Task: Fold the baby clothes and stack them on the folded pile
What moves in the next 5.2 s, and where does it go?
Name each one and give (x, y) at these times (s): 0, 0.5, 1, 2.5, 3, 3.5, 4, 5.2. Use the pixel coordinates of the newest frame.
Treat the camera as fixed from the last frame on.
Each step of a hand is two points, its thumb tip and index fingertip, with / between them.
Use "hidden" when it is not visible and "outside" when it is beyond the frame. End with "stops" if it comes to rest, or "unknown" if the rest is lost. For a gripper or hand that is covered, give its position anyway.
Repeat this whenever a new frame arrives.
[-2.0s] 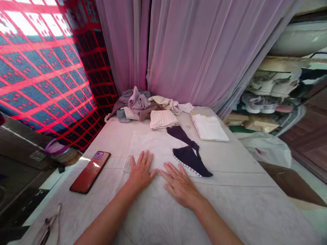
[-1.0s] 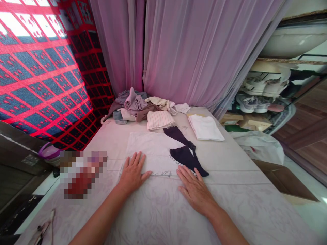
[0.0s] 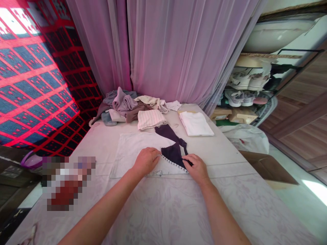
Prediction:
left hand: (158, 157)/(162, 154) (169, 148)/(172, 149) (159, 169)/(163, 169) (163, 156)/(166, 151) (167, 167)/(168, 156) (167, 166)/(168, 155) (162, 162)/(164, 155) (164, 171)/(164, 171)
right hand: (185, 159)/(181, 158) (184, 162)/(180, 160) (191, 170)/(187, 166) (188, 162)/(184, 161) (177, 171)/(173, 159) (188, 167)/(186, 168) (188, 167)/(186, 163) (187, 169)/(183, 170)

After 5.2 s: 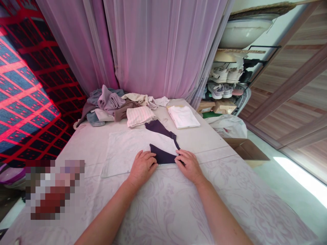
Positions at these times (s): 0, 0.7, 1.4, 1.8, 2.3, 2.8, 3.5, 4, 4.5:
left hand: (156, 164)/(157, 164) (161, 160)/(161, 152) (158, 159)/(157, 152) (160, 162)/(160, 155) (160, 162)/(160, 157) (158, 161)/(157, 151) (156, 161)/(159, 151) (155, 160)/(154, 147) (164, 158)/(163, 148)
right hand: (177, 159)/(174, 161) (168, 168)/(164, 157) (170, 168)/(167, 160) (171, 171)/(168, 162) (171, 170)/(169, 161) (168, 170)/(166, 159) (167, 169)/(164, 158) (170, 166)/(168, 156) (170, 168)/(168, 157)

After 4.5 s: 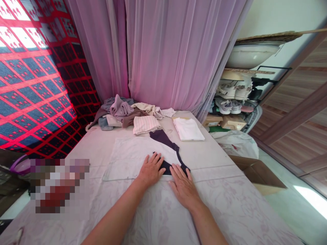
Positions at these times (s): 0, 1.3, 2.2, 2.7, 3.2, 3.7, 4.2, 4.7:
left hand: (165, 169)/(164, 158) (164, 169)/(164, 158) (164, 169)/(164, 158) (164, 169)/(163, 158) (164, 169)/(163, 158) (160, 168)/(159, 156) (141, 168)/(139, 156) (140, 168)/(138, 156)
right hand: (170, 181)/(169, 168) (173, 178)/(172, 165) (175, 178)/(173, 166) (173, 157)/(176, 147) (171, 160)/(173, 151) (171, 160)/(173, 151) (172, 160)/(173, 152) (164, 157)/(164, 156)

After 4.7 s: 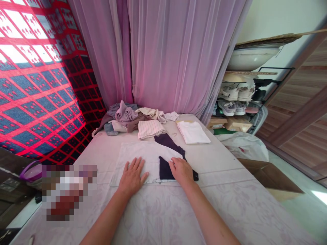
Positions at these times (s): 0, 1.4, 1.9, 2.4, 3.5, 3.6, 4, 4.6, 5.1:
left hand: (147, 172)/(144, 160) (114, 184)/(111, 189) (116, 185)/(113, 185) (115, 184)/(112, 185) (112, 184)/(109, 187) (111, 184)/(109, 187) (116, 181)/(114, 180) (117, 174)/(116, 173) (121, 169)/(118, 166)
right hand: (171, 161)/(171, 160) (166, 168)/(164, 163) (197, 171)/(194, 170) (191, 170)/(192, 174) (195, 170)/(196, 172) (196, 169)/(197, 171) (191, 166)/(192, 168) (172, 164)/(172, 163) (168, 165)/(168, 164)

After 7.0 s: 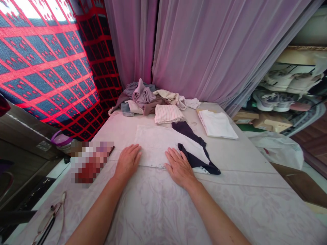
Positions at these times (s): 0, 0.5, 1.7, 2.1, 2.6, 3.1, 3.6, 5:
left hand: (141, 154)/(143, 148) (137, 151)/(137, 147) (138, 150)/(137, 144) (137, 150)/(136, 144) (137, 152)/(136, 145) (136, 155)/(133, 143) (137, 157)/(135, 148) (133, 162)/(133, 161)

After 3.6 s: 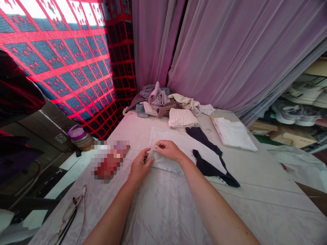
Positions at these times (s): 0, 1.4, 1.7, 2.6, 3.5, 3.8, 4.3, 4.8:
left hand: (153, 159)/(151, 150) (149, 164)/(148, 163) (151, 164)/(149, 160) (150, 161)/(149, 166) stops
right hand: (154, 150)/(154, 151) (152, 147)/(152, 148) (155, 145)/(156, 146) (154, 133)/(154, 134) (156, 128)/(155, 127) (156, 133)/(154, 131) (180, 132)/(176, 131) (197, 132)/(200, 132)

